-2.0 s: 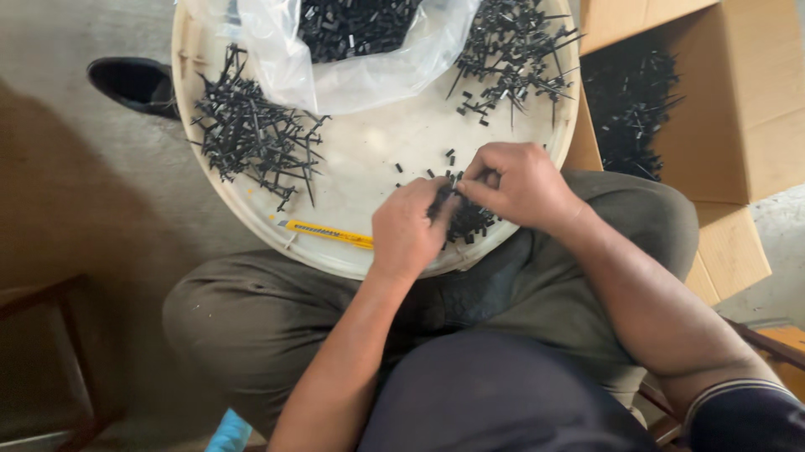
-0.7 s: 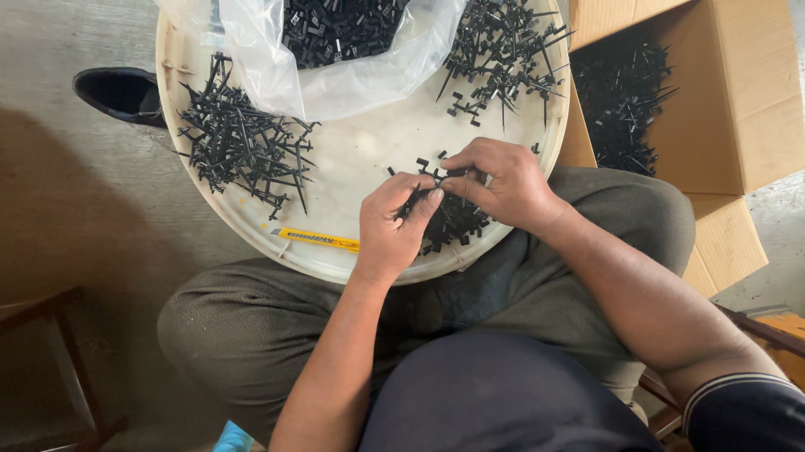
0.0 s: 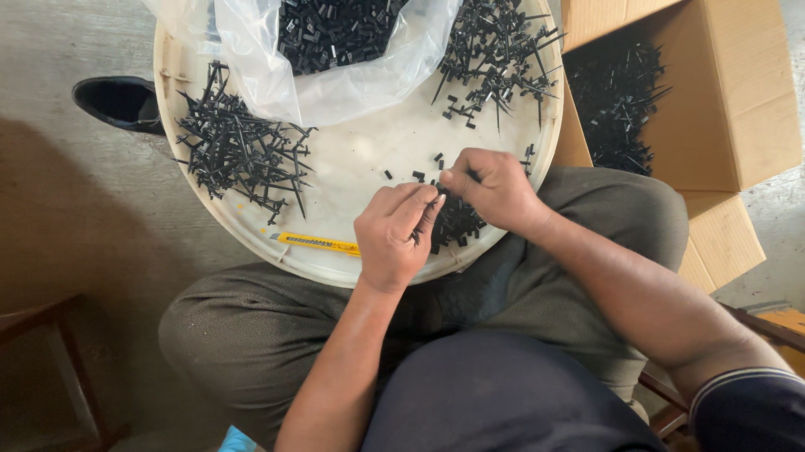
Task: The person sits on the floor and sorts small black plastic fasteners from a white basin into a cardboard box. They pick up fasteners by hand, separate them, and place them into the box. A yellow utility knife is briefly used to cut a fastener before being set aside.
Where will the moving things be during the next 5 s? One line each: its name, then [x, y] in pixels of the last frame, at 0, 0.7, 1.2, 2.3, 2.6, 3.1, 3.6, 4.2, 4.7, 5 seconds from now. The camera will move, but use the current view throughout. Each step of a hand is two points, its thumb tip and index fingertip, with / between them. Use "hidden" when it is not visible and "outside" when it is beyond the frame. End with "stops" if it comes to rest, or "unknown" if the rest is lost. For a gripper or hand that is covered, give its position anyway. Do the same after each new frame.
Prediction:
bunch of black plastic runner stems: [428, 201] [419, 193] [390, 191] [421, 198] [418, 198] [382, 187] [399, 194] [429, 200] [401, 200] [383, 185]
left hand: [439, 195]/[432, 190] [429, 183]/[420, 180] [409, 178]/[416, 186] [435, 189]/[423, 187] [431, 186]/[419, 189] [401, 169]/[395, 196] [417, 174]/[413, 179] [440, 193]/[430, 192] [418, 178]/[408, 183] [404, 172]/[402, 187]
right hand: [447, 172]/[457, 181] [440, 195]/[447, 190] [440, 201]/[449, 194] [443, 189]/[449, 183] [441, 195]/[447, 189] [445, 190]/[442, 175] [434, 207]/[432, 188] [448, 178]/[448, 172] [449, 173]/[441, 172] [434, 195]/[441, 188]

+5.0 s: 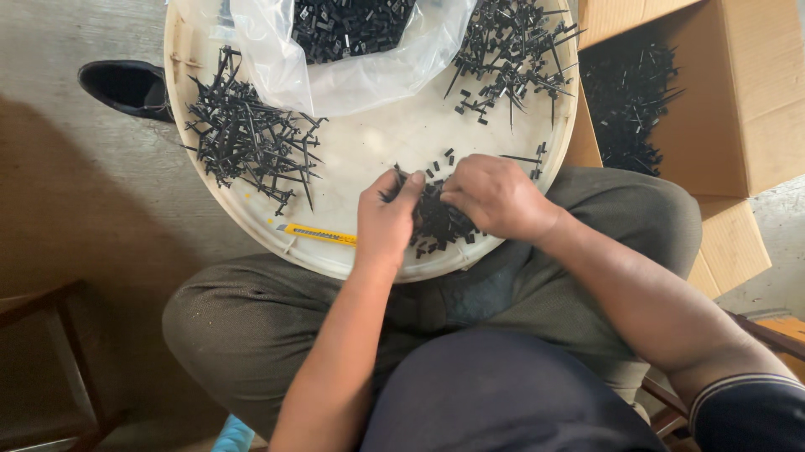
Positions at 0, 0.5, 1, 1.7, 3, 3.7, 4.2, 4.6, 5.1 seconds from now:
bunch of black plastic runner stems: [398, 186] [301, 170] hidden hidden hidden hidden hidden hidden hidden
black plastic sprue with fasteners: [536, 161] [536, 161] [536, 161] [551, 153] [439, 284] [459, 245] [475, 249] [420, 219] [456, 219]
left hand: [419, 174]/[417, 189] [302, 150]/[305, 149] [325, 144]/[262, 108] [271, 180]/[192, 138] [416, 254]/[411, 250] [430, 226]/[418, 225] [456, 242]/[446, 237] [419, 194]/[411, 221] [440, 206]/[425, 224]
right hand: [448, 198]/[455, 191] [456, 199]/[449, 189] [549, 125]/[549, 114] [532, 148]/[546, 134] [437, 258]/[440, 250] [456, 225]/[449, 228] [449, 233]/[446, 234] [458, 218]/[468, 212] [463, 206]/[451, 197]

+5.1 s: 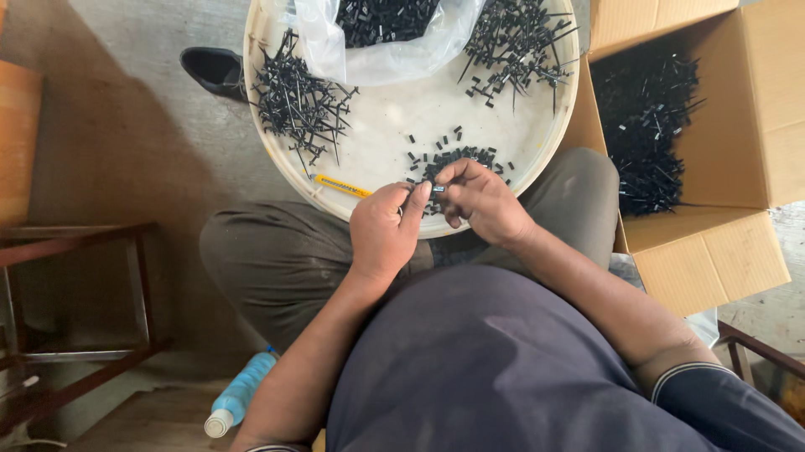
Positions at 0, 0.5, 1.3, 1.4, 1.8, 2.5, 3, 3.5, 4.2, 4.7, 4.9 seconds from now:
black plastic sprue with fasteners: [430, 190] [443, 196] [425, 206] [418, 212] [384, 208] hidden hidden hidden hidden hidden hidden
black plastic sprue with fasteners: hidden hidden hidden hidden hidden [480, 127] [441, 174] [414, 215] [431, 208] [429, 220] [410, 210]
left hand: [427, 184]/[415, 200] [441, 198]/[427, 206] [422, 189]/[410, 212] [415, 194]/[411, 216] [370, 188]/[381, 202] [402, 203]/[405, 205] [412, 203]/[407, 192] [417, 213]/[413, 211] [425, 215]/[421, 209] [424, 219]/[421, 216] [412, 198]/[414, 212]
right hand: [455, 192]/[446, 183] [456, 174]/[452, 188] [431, 212]/[441, 214] [432, 222]/[443, 219] [466, 192]/[471, 185] [480, 127]/[488, 112] [451, 168]/[448, 154] [425, 224]/[422, 206] [444, 216]/[439, 193] [438, 221]/[442, 213] [435, 225]/[444, 219]

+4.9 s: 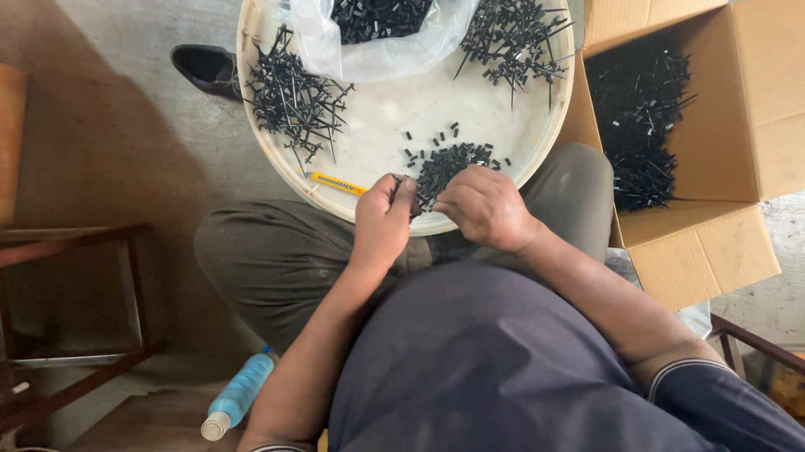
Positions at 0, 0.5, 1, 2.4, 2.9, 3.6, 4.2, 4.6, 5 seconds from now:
black plastic sprue with fasteners: [411, 195] [418, 192] [421, 216] [427, 197] [427, 212] [401, 207] [366, 212] [365, 205] [365, 203]
left hand: [413, 183]/[415, 197] [416, 189]/[416, 192] [419, 222]/[413, 221] [423, 202]/[418, 196] [429, 207]/[424, 202] [401, 193]/[401, 210] [364, 188]/[361, 198] [367, 190]/[369, 189] [378, 191]/[385, 192]
right hand: [437, 208]/[446, 201] [464, 178]/[457, 173] [430, 216]/[437, 218] [435, 198]/[434, 188] [445, 178]/[447, 187] [437, 219]/[445, 215] [506, 143]/[509, 132] [512, 121]/[523, 109] [514, 105]/[521, 110]

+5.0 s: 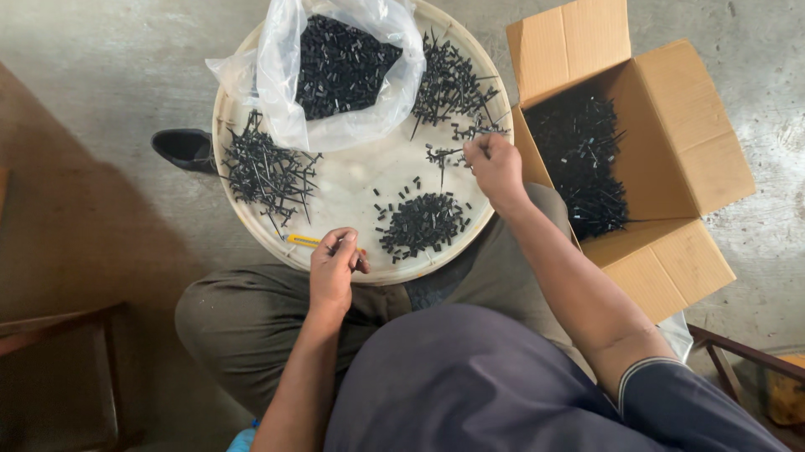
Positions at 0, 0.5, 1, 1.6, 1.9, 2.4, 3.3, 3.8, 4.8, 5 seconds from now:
black plastic sprue with fasteners: [475, 151] [408, 228] [389, 237] [408, 236] [401, 235] [401, 239] [400, 236] [401, 240] [402, 239] [398, 246]
black plastic sprue with long spike: [440, 158] [462, 158] stops
left hand: [351, 234]/[358, 234] [409, 236]/[402, 222] [386, 227]/[387, 229] [402, 237]/[397, 235] [395, 234]/[388, 233] [396, 233]/[389, 237] [396, 231]/[386, 245] stops
right hand: [467, 144]/[473, 148] [417, 218]/[428, 214] [416, 237]/[412, 222] [414, 223]/[418, 227] [424, 216]/[416, 222] [409, 246]/[417, 241] [408, 238]/[403, 230] [421, 213]/[420, 228] [406, 240]/[413, 251] [407, 247]/[418, 257]

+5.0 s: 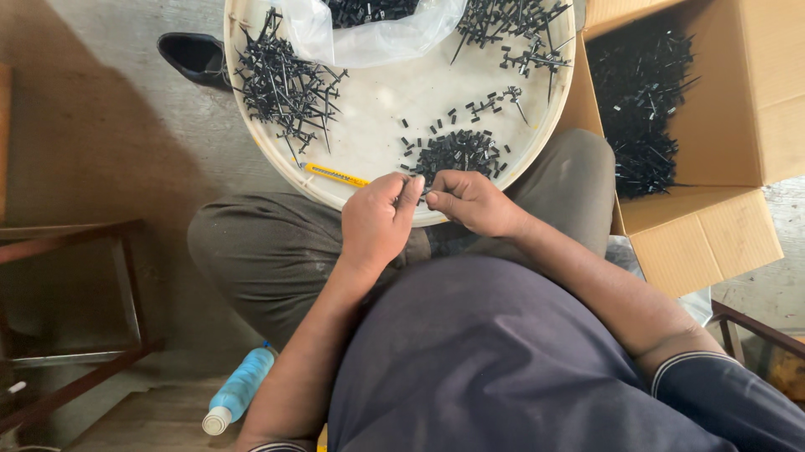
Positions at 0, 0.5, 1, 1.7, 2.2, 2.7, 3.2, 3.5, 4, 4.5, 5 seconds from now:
black plastic sprue with fasteners: [421, 195] [383, 201] [380, 210] hidden hidden hidden hidden hidden hidden hidden hidden
black plastic sprue with fasteners: [482, 105] [482, 105] [482, 105] [445, 152] [408, 183] [433, 182] [420, 188] [386, 188] [418, 182] [428, 181] [410, 196]
left hand: [422, 179]/[409, 196] [378, 171]/[385, 190] [380, 173]/[386, 172] [431, 177]/[421, 161] [416, 174]/[419, 178] [431, 183]/[423, 180] [414, 176]/[410, 187] [396, 169]/[400, 193] [414, 171]/[407, 191] [423, 175]/[412, 181] [403, 169]/[397, 195]
right hand: [431, 196]/[441, 209] [437, 195]/[445, 193] [499, 120]/[502, 123] [452, 155]/[456, 147] [444, 170]/[441, 158] [454, 147]/[453, 162] [429, 188]/[437, 187] [451, 163]/[456, 164] [432, 182]/[431, 174] [451, 155]/[447, 166] [423, 196]/[435, 193]

